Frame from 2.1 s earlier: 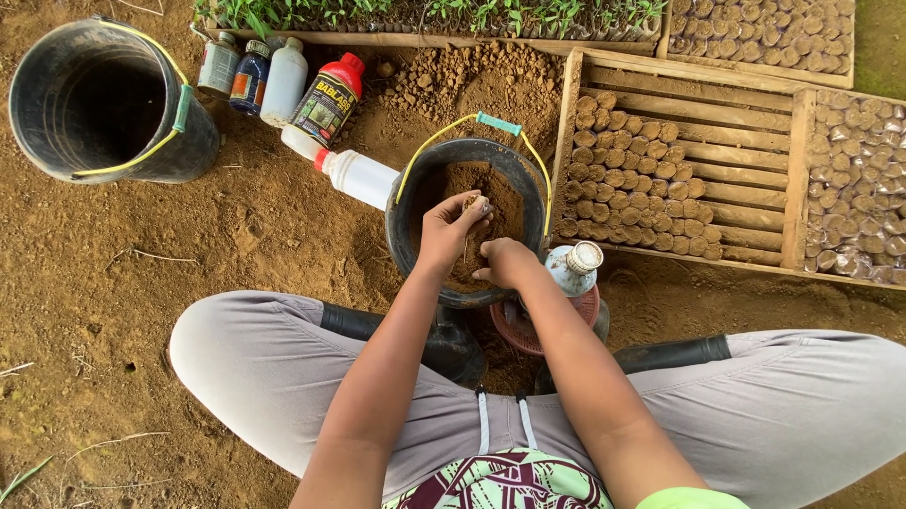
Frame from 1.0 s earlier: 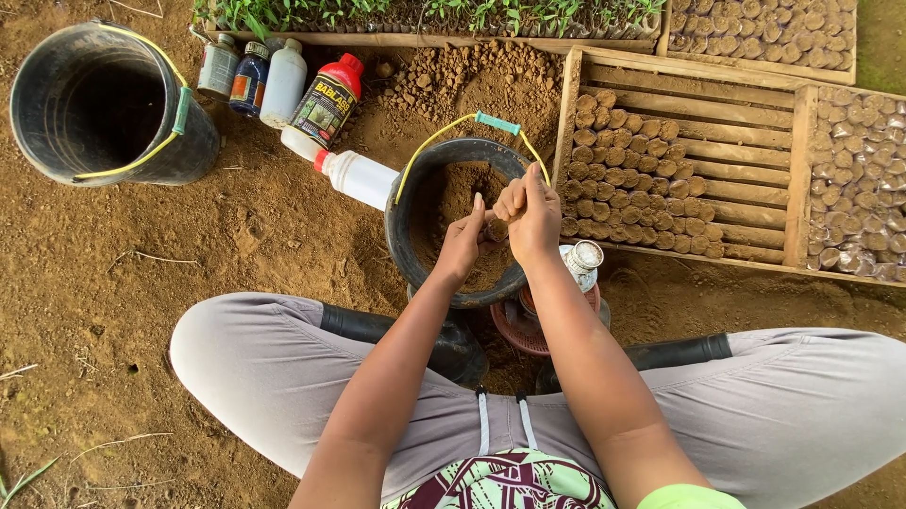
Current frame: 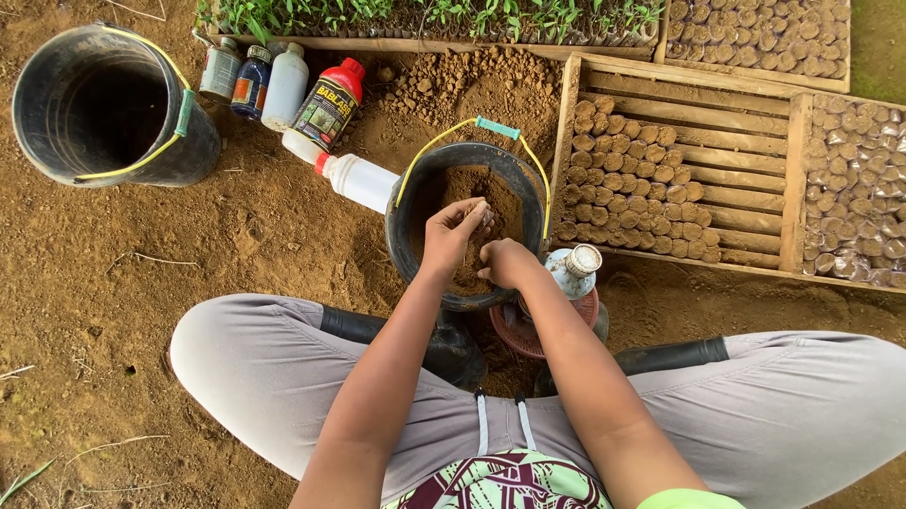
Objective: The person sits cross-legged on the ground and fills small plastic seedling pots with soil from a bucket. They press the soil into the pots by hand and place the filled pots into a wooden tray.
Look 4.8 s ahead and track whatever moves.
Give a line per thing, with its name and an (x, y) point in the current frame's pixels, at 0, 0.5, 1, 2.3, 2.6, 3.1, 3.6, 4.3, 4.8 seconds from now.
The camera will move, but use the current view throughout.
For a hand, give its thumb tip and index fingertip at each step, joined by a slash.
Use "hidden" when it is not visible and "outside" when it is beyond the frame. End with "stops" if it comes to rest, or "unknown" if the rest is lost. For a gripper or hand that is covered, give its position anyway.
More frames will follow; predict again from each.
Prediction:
left hand: (483, 207)/(482, 200) (472, 197)/(480, 199) (475, 199)/(499, 210) (486, 212)/(481, 203) (482, 205)/(482, 201) (482, 203)/(494, 209) (490, 214)/(488, 206) (486, 215)/(480, 204) (449, 194)/(468, 197)
right hand: (482, 274)/(487, 265) (486, 241)/(488, 241) (564, 161)/(536, 191) (486, 280)/(486, 271) (494, 220)/(494, 223) (539, 165)/(518, 201) (547, 166)/(525, 197) (507, 192)/(492, 199) (480, 245)/(473, 208)

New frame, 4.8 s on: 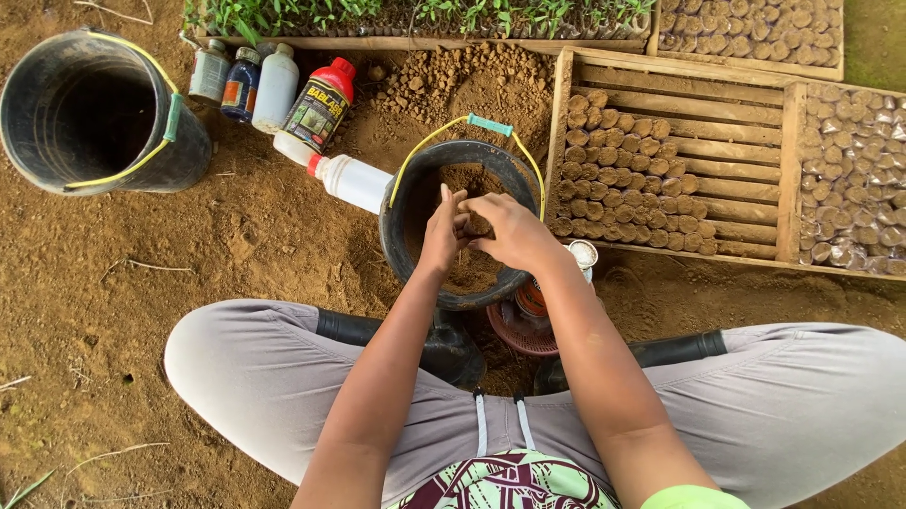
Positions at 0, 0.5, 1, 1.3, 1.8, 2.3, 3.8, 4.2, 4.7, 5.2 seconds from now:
small plastic seedling pot: (469, 222) (487, 220) (570, 169) (605, 144) (606, 81) (582, 57) (579, 66) stops
left hand: (441, 191)/(461, 193) (455, 192)/(469, 176) (533, 235)/(511, 217) (540, 234)/(504, 216) (534, 241)/(501, 223) (536, 251)/(504, 225) stops
right hand: (475, 242)/(466, 205) (490, 236)/(474, 209) (554, 188)/(553, 176) (590, 169)/(593, 156) (589, 120)/(596, 106) (571, 97)/(575, 86) (590, 116)/(587, 93) (594, 112)/(587, 112) (590, 113)/(592, 118) (588, 101)/(581, 102)

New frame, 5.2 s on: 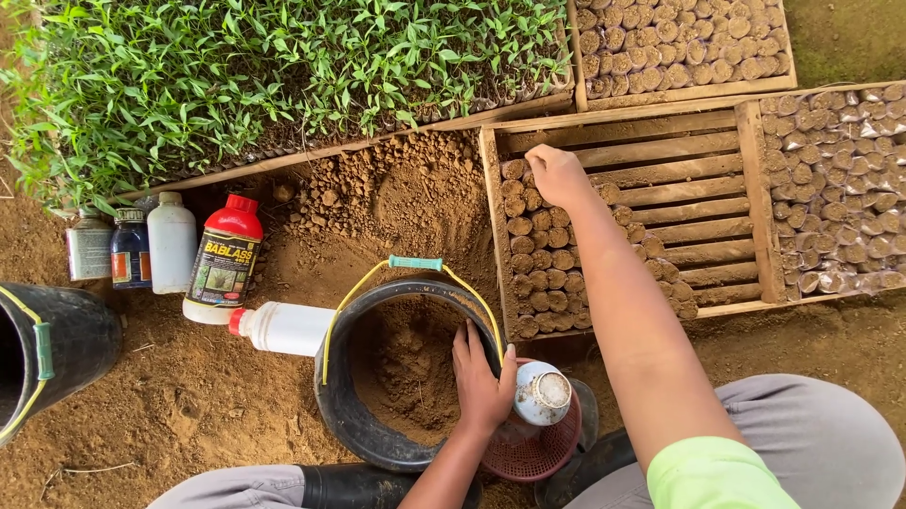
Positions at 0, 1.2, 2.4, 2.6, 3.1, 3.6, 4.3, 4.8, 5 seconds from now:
left hand: (509, 351)/(471, 324) (537, 367)/(483, 329) (411, 319)/(405, 308) (417, 319)/(414, 315) (431, 309)/(428, 302) (422, 305)/(417, 292) (435, 312)/(425, 305) (422, 309)/(427, 309) (418, 308)/(426, 307)
right hand: (536, 160)/(528, 158) (513, 175)/(515, 167) (449, 324)/(435, 313) (447, 318)/(437, 311) (446, 293)/(440, 284) (447, 293)/(449, 279) (453, 285)/(455, 277) (444, 294)/(449, 278) (456, 279)/(452, 274)

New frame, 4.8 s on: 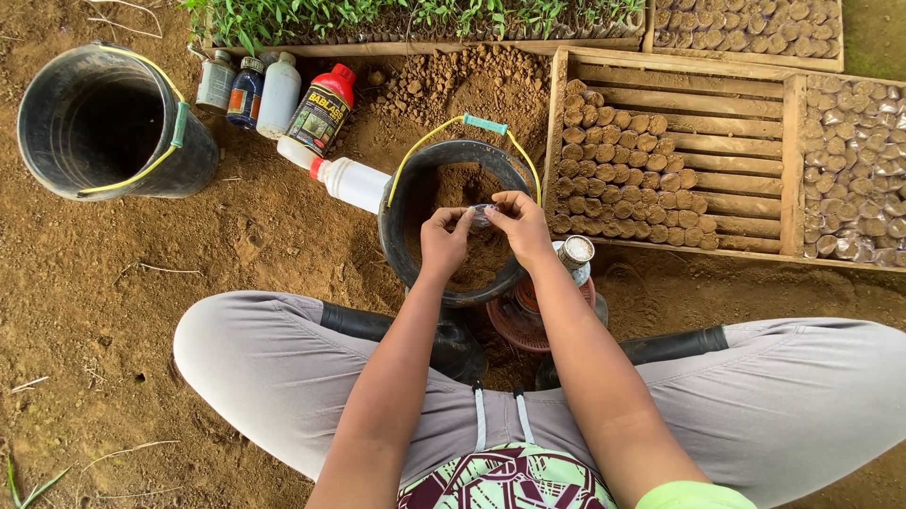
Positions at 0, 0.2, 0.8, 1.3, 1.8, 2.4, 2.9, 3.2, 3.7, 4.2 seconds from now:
small plastic seedling pot: (481, 215) (484, 213) (485, 207) (491, 211) (472, 198) (460, 194) (468, 202) (482, 214) (482, 214) (463, 203)
left hand: (466, 211)/(470, 215) (464, 208)/(469, 212) (491, 219)/(489, 217) (500, 228)/(493, 216) (484, 221)/(475, 211) (468, 231)/(465, 207) (472, 241)/(471, 216) (488, 251)/(485, 225) (489, 250)/(483, 226) (466, 238)/(468, 211)
right hand: (486, 209)/(493, 198) (500, 196)/(496, 195) (493, 202)/(496, 194) (496, 199)/(498, 195) (503, 205)/(501, 197) (476, 276)/(476, 249) (494, 237)/(491, 226) (489, 212)/(481, 200) (501, 217)/(482, 208) (490, 243)/(486, 230)

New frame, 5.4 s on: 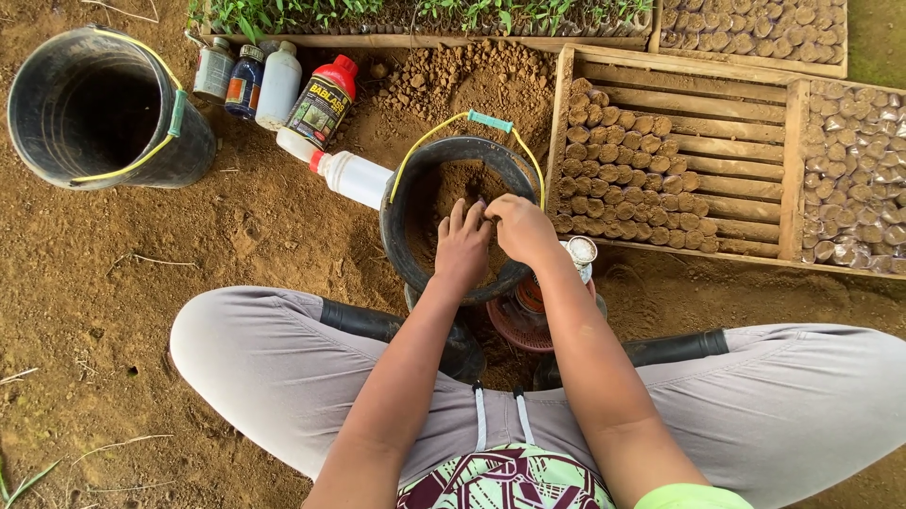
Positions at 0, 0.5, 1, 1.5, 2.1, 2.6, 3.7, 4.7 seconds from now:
left hand: (480, 249)/(485, 227) (479, 241)/(481, 218) (484, 218)/(477, 187) (445, 201)/(469, 198) (448, 200)/(472, 198) (451, 196)/(473, 203) (451, 188)/(479, 198) (473, 195)/(503, 211)
right hand: (505, 222)/(488, 215) (501, 226)/(487, 195) (490, 216)/(489, 196) (473, 221)/(468, 193) (467, 214)/(471, 214) (473, 226)/(471, 210) (468, 273)/(481, 251) (584, 155)/(545, 181)

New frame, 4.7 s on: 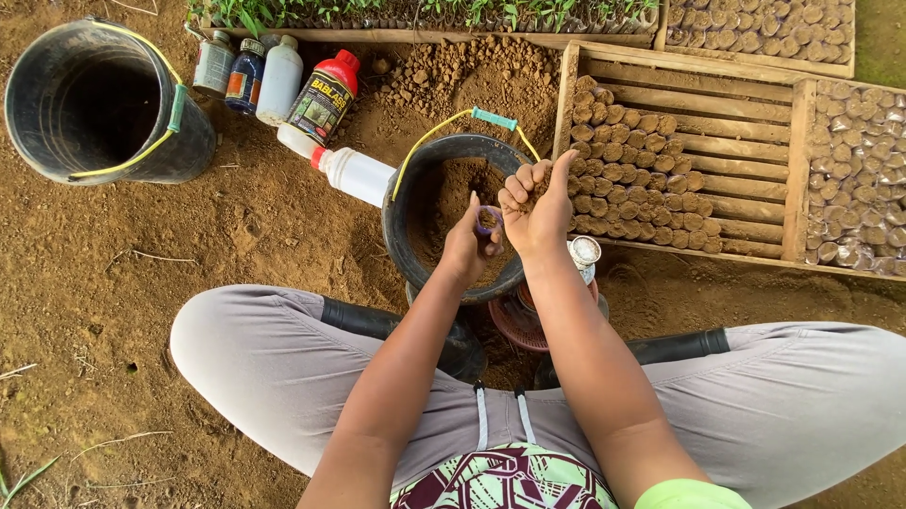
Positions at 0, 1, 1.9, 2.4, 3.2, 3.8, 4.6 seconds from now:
small plastic seedling pot: (488, 221) (494, 222) (482, 215) (462, 206) (465, 206) (466, 207) (492, 220)
left hand: (471, 194)/(500, 210) (483, 199)/(502, 205) (464, 190)/(492, 206) (447, 184)/(462, 187) (448, 188)/(465, 190) (435, 187)/(478, 199) (467, 193)/(502, 222)
right hand: (582, 154)/(543, 181) (573, 157)/(535, 195) (567, 152)/(533, 188) (458, 217)/(459, 205) (459, 217)/(476, 215) (476, 273)/(487, 267) (580, 150)/(540, 186)

